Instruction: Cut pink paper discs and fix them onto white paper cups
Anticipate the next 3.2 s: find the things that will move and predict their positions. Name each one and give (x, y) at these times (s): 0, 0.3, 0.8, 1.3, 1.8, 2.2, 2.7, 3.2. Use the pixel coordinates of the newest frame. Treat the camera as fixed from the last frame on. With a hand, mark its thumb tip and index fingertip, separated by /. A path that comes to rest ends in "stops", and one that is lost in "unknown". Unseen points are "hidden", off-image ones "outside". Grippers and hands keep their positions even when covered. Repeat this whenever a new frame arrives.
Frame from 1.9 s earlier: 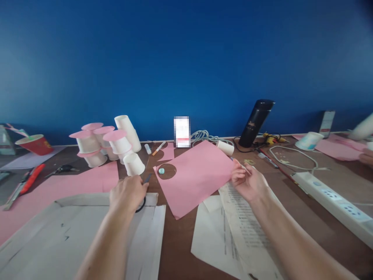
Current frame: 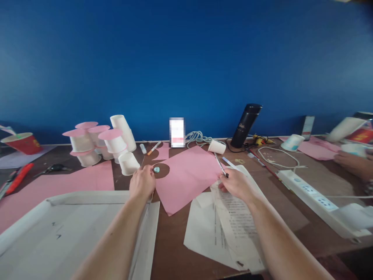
black-handled scissors: (223, 171) (221, 170) (217, 170) (217, 168) (226, 160) (245, 155) (243, 156) (240, 157)
pink paper sheet with a round hole: (186, 177) (186, 177) (185, 176) (183, 170) (194, 173) (201, 158) (206, 173) (213, 194)
left hand: (152, 171)/(153, 169) (150, 175)/(152, 171) (159, 177)/(159, 175) (161, 165)/(157, 159) (179, 176)/(177, 167) (182, 182)/(180, 192) (193, 190)/(196, 207) (199, 226)/(215, 240)
right hand: (219, 176)/(221, 177) (216, 177)/(217, 179) (211, 176)/(212, 179) (209, 171)/(211, 178) (212, 165)/(217, 162) (227, 159)/(232, 154) unknown

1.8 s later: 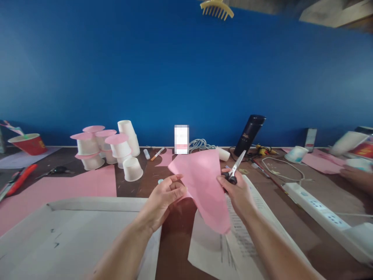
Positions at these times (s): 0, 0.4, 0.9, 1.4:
black-handled scissors: (233, 171) (254, 167) (252, 168) (250, 169)
pink paper sheet with a round hole: (203, 184) (210, 168) (216, 185) (225, 208)
left hand: (186, 185)/(183, 176) (188, 192)/(186, 202) (200, 201)/(202, 219) (210, 241)/(224, 258)
right hand: (218, 175)/(222, 172) (234, 170)/(239, 164) unknown

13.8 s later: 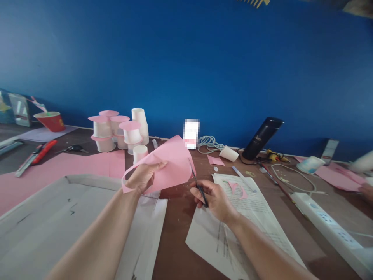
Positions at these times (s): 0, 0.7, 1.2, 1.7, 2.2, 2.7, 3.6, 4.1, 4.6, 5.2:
black-handled scissors: (198, 186) (197, 186) (197, 187) (196, 187) (196, 187) (195, 189) (198, 191) (199, 192) stops
pink paper sheet with a round hole: hidden (167, 164) (167, 165) (167, 165) (169, 166) (168, 166) (169, 168) (169, 170) stops
right hand: (192, 189)/(190, 188) (192, 189)/(190, 187) (190, 191)/(188, 188) (190, 192)/(189, 191) (190, 193)/(189, 192) (190, 195)/(189, 194) (194, 199)/(192, 200) (197, 201)/(195, 202) stops

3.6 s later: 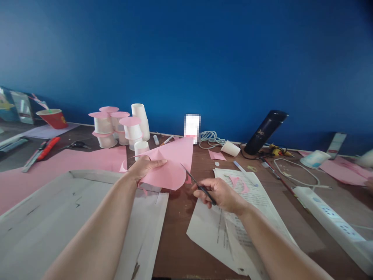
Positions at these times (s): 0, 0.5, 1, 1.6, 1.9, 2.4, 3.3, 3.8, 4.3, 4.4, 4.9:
black-handled scissors: (198, 184) (199, 185) (198, 187) (199, 188) (199, 188) (200, 190) (218, 170) (208, 177) (199, 182) (198, 181) (200, 178)
pink paper sheet with a round hole: (169, 163) (169, 164) (170, 165) (172, 166) (171, 167) (172, 167) (199, 152) (193, 152) (184, 153) (182, 153) (179, 152)
right hand: (194, 192)/(192, 194) (197, 194)/(195, 196) (196, 195)/(193, 195) (196, 196)/(193, 197) (197, 198)/(194, 198) (196, 199)/(194, 200) (215, 162)/(214, 172) (202, 171)/(202, 183) (191, 184)/(191, 188) (191, 184)/(191, 187) (195, 182)/(192, 183)

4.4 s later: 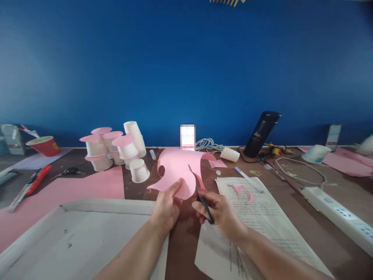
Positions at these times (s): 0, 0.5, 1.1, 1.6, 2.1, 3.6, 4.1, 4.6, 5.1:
left hand: (182, 178)/(182, 174) (180, 178)/(176, 170) (179, 182)/(178, 168) (178, 182)/(177, 170) (177, 182)/(174, 167) (185, 182)/(185, 180) stops
right hand: (192, 204)/(193, 206) (197, 202)/(194, 202) (197, 205)/(197, 208) (197, 204)/(195, 206) (196, 205)/(194, 206) (196, 204)/(192, 203) (196, 205)/(201, 211) (196, 207)/(204, 212) (197, 206)/(204, 211)

